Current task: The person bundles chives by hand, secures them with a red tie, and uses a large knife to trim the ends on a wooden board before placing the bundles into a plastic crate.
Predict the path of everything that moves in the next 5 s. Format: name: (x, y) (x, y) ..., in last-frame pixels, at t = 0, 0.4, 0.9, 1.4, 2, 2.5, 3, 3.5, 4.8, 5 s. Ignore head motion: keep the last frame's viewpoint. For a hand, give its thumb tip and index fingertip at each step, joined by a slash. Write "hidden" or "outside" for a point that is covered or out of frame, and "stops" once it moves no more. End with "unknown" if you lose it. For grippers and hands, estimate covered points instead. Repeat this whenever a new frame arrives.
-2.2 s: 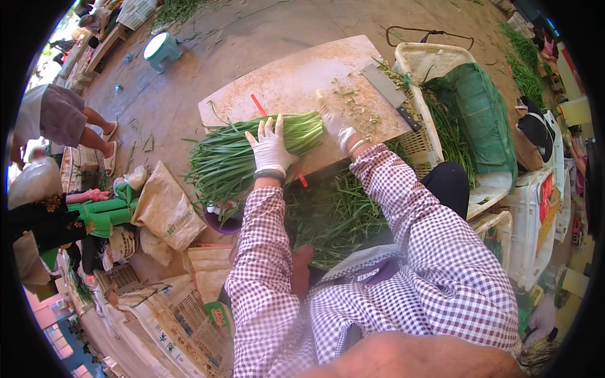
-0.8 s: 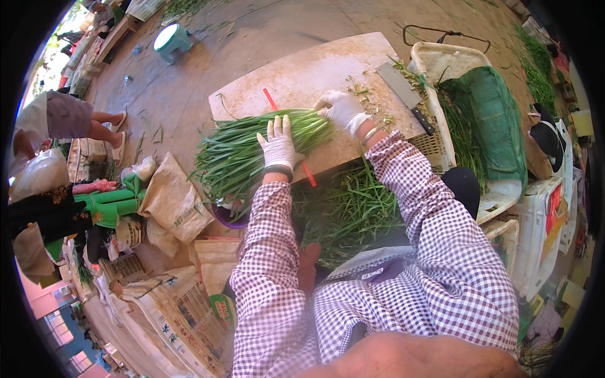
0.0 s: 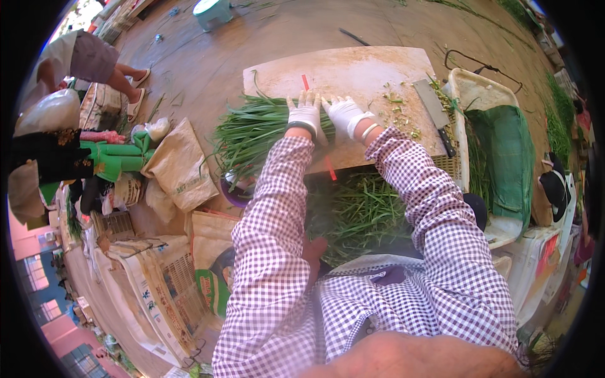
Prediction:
bunch of green chives: (282, 123) (282, 134) (282, 133) (286, 132) (287, 132) (289, 130) (287, 130) (288, 134) (282, 139) (285, 140)
red tie strip: (319, 128) (319, 128) (319, 128) (319, 128) (315, 122) (315, 121) (311, 122) (308, 112) (316, 102) (320, 104)
left hand: (323, 144)/(316, 96) (327, 150)/(316, 110) (327, 146)/(317, 112) (323, 139)/(317, 110) (323, 141)/(318, 109) (327, 146)/(316, 107) (321, 146)/(316, 107) (316, 140)/(318, 120) (328, 142)/(318, 120) (328, 141)/(311, 119)
right hand: (338, 131)/(323, 100) (335, 136)/(325, 110) (333, 135)/(325, 109) (342, 165)/(330, 156) (337, 156)/(333, 152) (370, 109)/(371, 101) (354, 111)/(353, 100) (341, 146)/(340, 110) (305, 92)/(308, 88) (317, 93)/(320, 90)

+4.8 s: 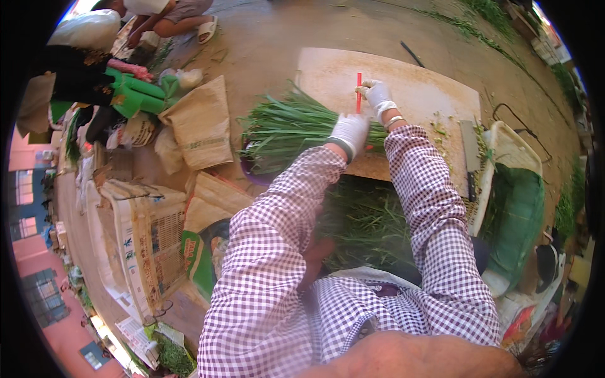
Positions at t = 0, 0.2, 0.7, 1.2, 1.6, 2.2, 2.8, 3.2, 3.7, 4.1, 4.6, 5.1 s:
red tie strip: (359, 104) (364, 107) (358, 127) (355, 124) (349, 119) (376, 108) (359, 136) (359, 111) (365, 113) (363, 118) (360, 124) (364, 133)
left hand: (363, 147)/(360, 123) (362, 146)/(353, 119) (361, 143)/(356, 107) (363, 112)/(360, 107) (357, 100)/(355, 98) (370, 116)/(369, 111) (349, 114)/(341, 114) (377, 135)/(368, 137) (364, 137)/(360, 140) (363, 118)/(354, 123) (352, 130)/(347, 107) (347, 151)/(359, 115)
right hand: (353, 91)/(356, 88) (367, 96)/(369, 94) (364, 138)/(364, 130) (367, 122)/(368, 117) (360, 109)/(362, 109) (356, 127)/(356, 122) (351, 122)/(354, 120) (357, 118)/(362, 117) (361, 115)/(364, 113) (369, 139)/(367, 134) (380, 138)/(380, 114) (385, 149)/(388, 127)

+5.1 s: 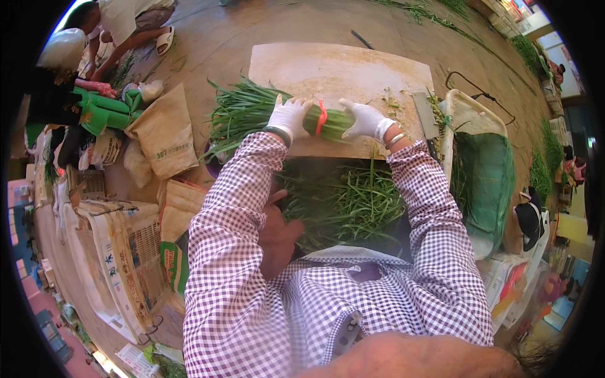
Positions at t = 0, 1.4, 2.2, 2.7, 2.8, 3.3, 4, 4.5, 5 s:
bunch of green chives: (283, 115) (284, 110) (283, 101) (283, 101) (282, 101) (283, 123) stops
red tie strip: (321, 117) (321, 116) (322, 105) (323, 104) (323, 104) (320, 121) hidden hidden hidden
left hand: (305, 134)/(313, 99) (305, 132)/(308, 103) (313, 105)/(313, 90) (314, 116)/(314, 86) (310, 118)/(314, 87) (302, 134)/(304, 115) (331, 135)/(329, 112) stops
right hand: (342, 128)/(343, 107) (378, 127)/(378, 128) (355, 126)/(361, 122) (353, 113)/(358, 113) (354, 113)/(358, 113) (358, 114)/(359, 116) (353, 119)/(358, 120) (356, 118)/(360, 116) (356, 116)/(357, 113)

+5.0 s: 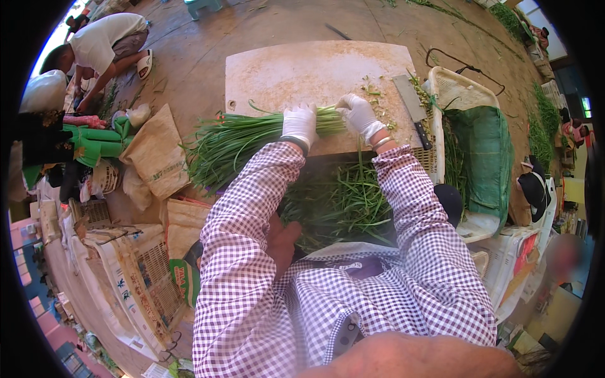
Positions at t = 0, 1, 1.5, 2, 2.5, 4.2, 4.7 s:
black-handled cleaver: (412, 109) (412, 109) (411, 106) (361, 117) (351, 124) (358, 115) (359, 115)
left hand: (313, 133)/(311, 110) (327, 138)/(322, 101) (322, 126)/(314, 105) (324, 130)/(311, 110) (322, 129)/(309, 108) (317, 139)/(307, 98) (315, 149)/(302, 119)
right hand: (337, 110)/(338, 106) (391, 132)/(397, 129) (418, 121)/(419, 120) (367, 142)/(370, 137) (364, 148)/(365, 143) (361, 140)/(363, 135) (345, 132)/(350, 113)

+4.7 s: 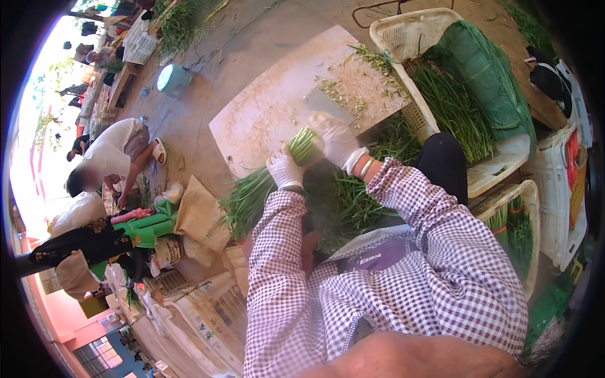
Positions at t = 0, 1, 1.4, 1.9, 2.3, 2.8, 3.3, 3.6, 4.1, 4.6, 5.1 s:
bunch of green chives: (268, 176) (271, 173) (270, 171) (260, 183) (271, 173) (307, 187) (303, 179) (302, 178) (298, 178) (285, 184) (294, 180)
red tie strip: hidden hidden hidden hidden (312, 178) (326, 197) (336, 194) (335, 190) (336, 188) (320, 191) (337, 200)
left hand: (310, 162)/(285, 144) (308, 161)/(287, 142) (305, 161)/(285, 144) (288, 176)/(261, 163) (307, 196)/(303, 187) (318, 205)/(299, 194) (309, 182)/(322, 176) (302, 181)/(316, 173) (304, 184)/(314, 175) (287, 189)/(298, 179) (305, 192)/(314, 175)
right hand: (317, 139)/(312, 121) (316, 122)/(320, 123) (340, 132)/(339, 130) (339, 137)/(339, 133) (320, 186)/(309, 172) (331, 189)/(319, 182) (357, 216)/(350, 200) (364, 217)/(363, 210) (365, 198)/(368, 196) (409, 189)/(411, 189) (339, 189)/(344, 159)

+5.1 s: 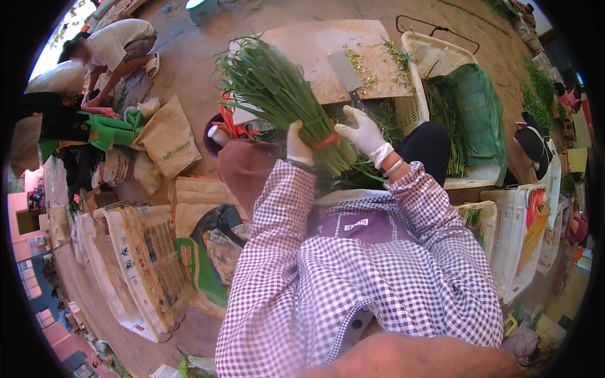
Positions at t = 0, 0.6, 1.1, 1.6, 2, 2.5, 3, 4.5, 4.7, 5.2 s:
bunch of green chives: (294, 108) (325, 113) (315, 111) (343, 106) (326, 114) (328, 114) (330, 119) (327, 124) stops
red tie strip: (326, 142) (340, 165) (341, 157) (350, 136) (345, 158) (350, 160) (354, 158) (350, 173) stops
left hand: (301, 121)/(314, 112) (306, 123)/(321, 116) (309, 119)/(320, 113) (326, 123)/(315, 121) (316, 118)/(322, 115) (319, 122)/(325, 119) (315, 121)/(327, 119) (317, 120)/(328, 121) (317, 121)/(329, 123) (318, 121)/(332, 123)
right hand: (336, 127)/(346, 108) (339, 110)/(340, 102) (328, 131)/(352, 105) (349, 127)/(344, 115) (333, 127)/(337, 114) (334, 123)/(343, 111) (341, 119)/(347, 105) (348, 120)/(363, 97) (341, 107)/(340, 94) (343, 84)/(343, 76)

